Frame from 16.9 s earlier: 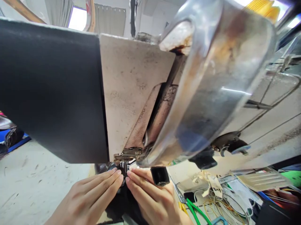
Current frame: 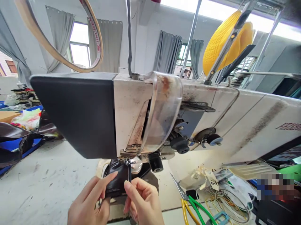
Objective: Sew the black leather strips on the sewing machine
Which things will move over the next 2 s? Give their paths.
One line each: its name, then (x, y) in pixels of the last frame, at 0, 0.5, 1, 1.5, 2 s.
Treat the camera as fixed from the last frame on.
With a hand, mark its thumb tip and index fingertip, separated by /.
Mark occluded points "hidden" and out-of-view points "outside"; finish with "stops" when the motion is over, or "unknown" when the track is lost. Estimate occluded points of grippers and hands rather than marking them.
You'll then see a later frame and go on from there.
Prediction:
black leather piece: (118, 179) (123, 173) (124, 180) (138, 189) (130, 190)
left hand: (104, 190)/(114, 175) (111, 201)/(122, 182) (109, 184)/(123, 173) (113, 172)/(121, 169) (113, 172)/(123, 168)
right hand: (126, 180)/(129, 198) (127, 175)/(123, 191) (125, 171)/(121, 185) (172, 154)/(161, 170) (138, 181)/(129, 171)

